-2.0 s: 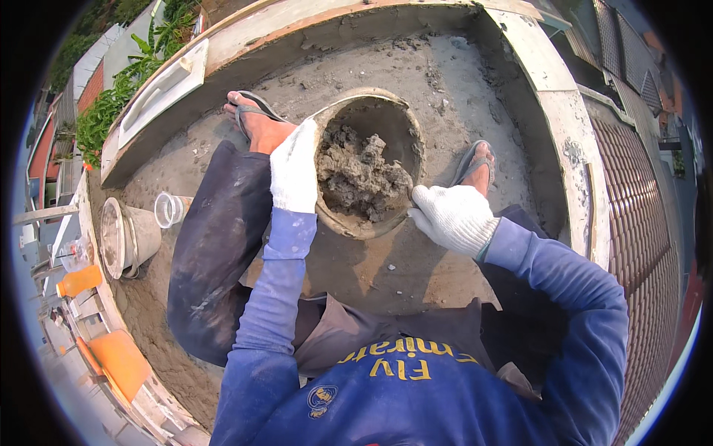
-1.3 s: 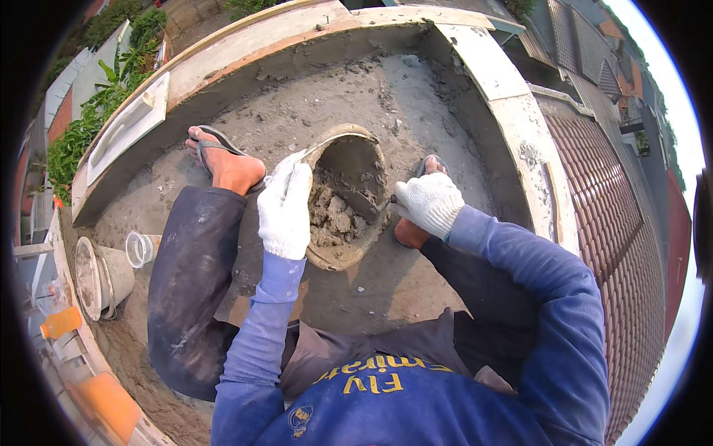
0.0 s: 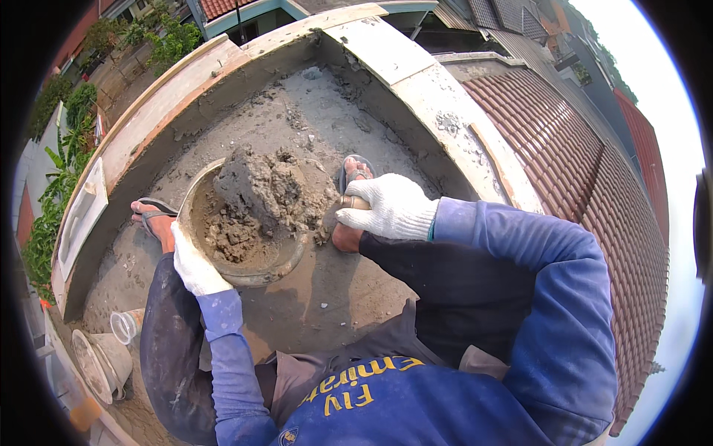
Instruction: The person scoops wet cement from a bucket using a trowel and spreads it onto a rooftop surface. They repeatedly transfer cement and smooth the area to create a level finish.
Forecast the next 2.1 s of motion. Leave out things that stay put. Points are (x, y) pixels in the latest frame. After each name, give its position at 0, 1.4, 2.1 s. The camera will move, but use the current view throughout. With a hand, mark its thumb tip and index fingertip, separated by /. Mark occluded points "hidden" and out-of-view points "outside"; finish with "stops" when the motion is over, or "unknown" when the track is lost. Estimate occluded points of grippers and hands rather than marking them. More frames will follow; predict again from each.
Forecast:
wooden-handled metal trowel: (299, 201) (439, 188) (454, 188)
left hand: (175, 227)/(189, 212) (161, 231)/(173, 218) (162, 237)/(175, 225)
right hand: (345, 220)/(356, 209) (439, 223)/(442, 229) (447, 217)/(445, 224)

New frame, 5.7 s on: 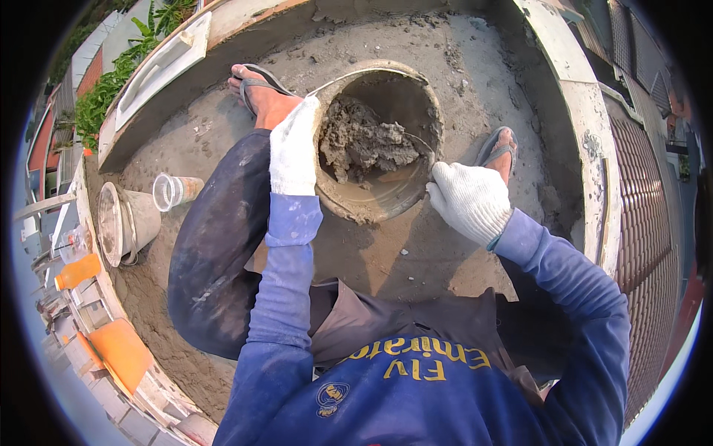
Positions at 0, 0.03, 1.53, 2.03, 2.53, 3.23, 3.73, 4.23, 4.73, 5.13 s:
cement-coated bucket: (375, 143) (376, 143) (385, 137) (354, 133) (353, 137) (340, 137) stops
wooden-handled metal trowel: (396, 143) (391, 139) (398, 178) (514, 142) (549, 113) (539, 136) (562, 165) (554, 190) (559, 225) (546, 208)
left hand: (304, 113)/(312, 101) (308, 113)/(315, 101) (326, 119)/(328, 107) (271, 119)/(289, 107) (266, 123)/(283, 113) (259, 127)/(273, 114) (257, 122)/(268, 114) (256, 128)/(266, 118) (252, 129)/(261, 120) (252, 126)/(259, 118)
right hand: (433, 191)/(447, 183) (440, 188)/(453, 180) (423, 204)/(440, 200) (527, 191)/(532, 187) (542, 128)/(533, 138) (529, 164)/(523, 176) (544, 188)/(535, 200) (540, 216)/(536, 224) (541, 248)/(541, 249) (537, 236)/(535, 243)

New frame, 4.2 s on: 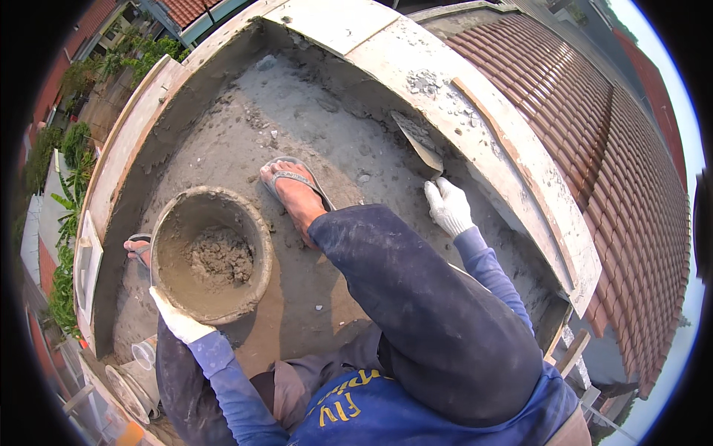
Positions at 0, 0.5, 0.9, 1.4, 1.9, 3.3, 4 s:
wooden-handled metal trowel: (424, 151) (453, 178) (431, 171) (446, 164) (391, 134) (351, 95) (320, 61)
right hand: (426, 186)/(431, 194) (447, 213)/(452, 213) (439, 204)/(446, 209) (446, 201)/(453, 208) (397, 174)/(409, 175) (351, 119)/(343, 130) (321, 85)/(323, 97)

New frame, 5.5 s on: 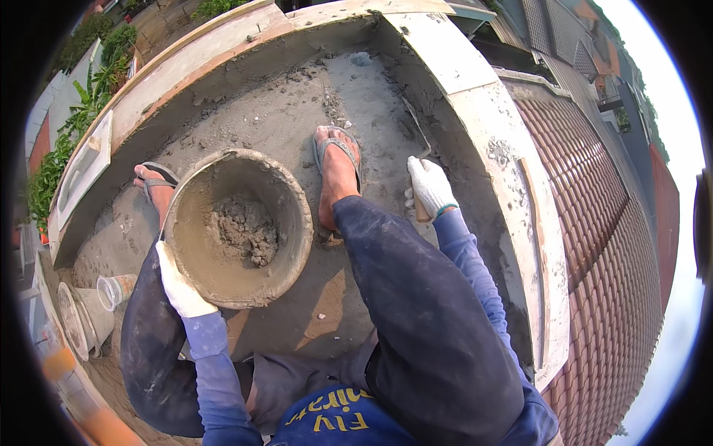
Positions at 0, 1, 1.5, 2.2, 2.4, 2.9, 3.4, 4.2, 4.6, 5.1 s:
cement-coated bucket: (238, 227) (237, 228) (233, 231) (233, 228) (229, 229) (228, 224) (225, 223) (223, 218) (227, 217) (244, 221)
wooden-handled metal trowel: (421, 134) (409, 72) (396, 95) (441, 110) (423, 152) (451, 161) (459, 217) (492, 233) (500, 260) (484, 246)
left hand: (161, 245)/(177, 226) (157, 247)/(174, 228) (158, 247)/(174, 229) (157, 244)/(175, 224) (154, 240)/(173, 222) (152, 237)/(169, 219) (152, 232)/(171, 212) (150, 230)/(166, 213) (151, 227)/(166, 210) (164, 230)/(176, 215)
right hand: (416, 156)/(416, 172) (396, 91)/(390, 106) (387, 118)/(385, 134) (427, 143)/(422, 157) (419, 185)/(418, 195) (441, 193)/(434, 207) (453, 248)/(453, 257) (477, 268)/(477, 271) (491, 282)/(484, 291) (481, 313)/(480, 315)

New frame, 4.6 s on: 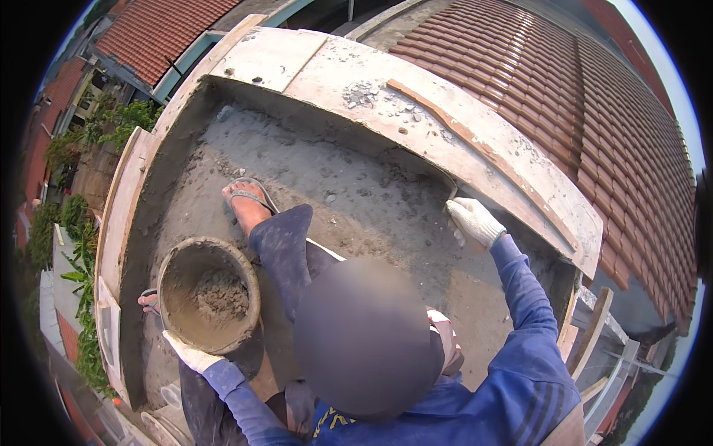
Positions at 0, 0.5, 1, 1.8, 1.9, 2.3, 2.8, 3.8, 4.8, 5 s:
cement-coated bucket: (209, 295) (216, 292) (160, 291) (186, 215) (172, 218) (163, 268) (176, 267) (190, 269) (223, 273) (222, 268)
wooden-handled metal trowel: (440, 181) (381, 189) (260, 212) (196, 168) (189, 201) (206, 226) (203, 229) (208, 285) (254, 276) (243, 285)
left hand: (164, 334)/(170, 317) (173, 330)/(176, 316) (124, 325)/(125, 307) (148, 192)/(161, 187) (139, 191)/(153, 190) (144, 241)/(153, 237) (157, 254)/(163, 244) (155, 288)/(158, 277) (199, 285)/(198, 267) (182, 281)/(188, 270)
right hand: (446, 206)/(446, 218) (467, 238)/(469, 239) (320, 232)/(331, 214) (226, 186)/(225, 173) (216, 208)/(215, 194) (224, 230)/(222, 216) (231, 242)/(234, 238) (231, 307)/(244, 304) (284, 279)/(290, 272) (267, 299)/(274, 290)

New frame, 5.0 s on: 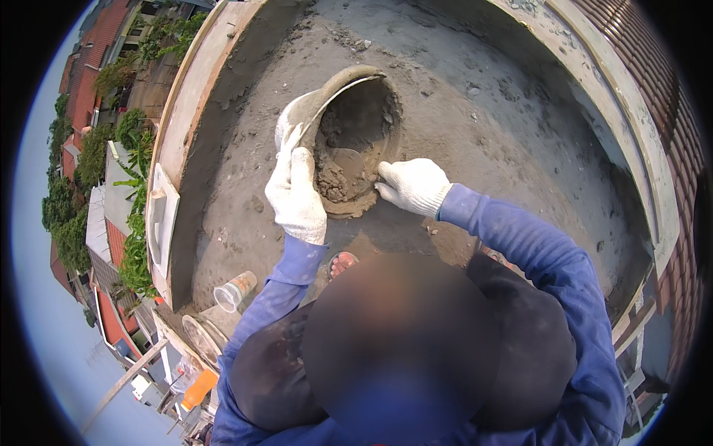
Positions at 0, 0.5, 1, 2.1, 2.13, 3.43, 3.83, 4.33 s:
cement-coated bucket: (341, 139) (322, 134) (317, 131) (306, 131) (305, 132) (126, 247) (150, 249) (147, 257)
wooden-handled metal trowel: (354, 167) (372, 159) (571, 123) (588, 137) (587, 136) (451, 141) (480, 118) (380, 129)
left hand: (282, 151)/(290, 139) (257, 161)/(258, 147) (241, 147)/(244, 134) (229, 142)/(235, 133) (228, 142)/(235, 133) (103, 340)/(107, 314) (118, 335)/(127, 308) (121, 345)/(126, 320)
right hand: (382, 187)/(392, 178) (416, 194)/(425, 184) (578, 156)/(579, 170) (586, 167)/(594, 176) (588, 164)/(595, 173) (463, 187)/(469, 185) (476, 151)/(473, 163) (384, 162)/(388, 174)

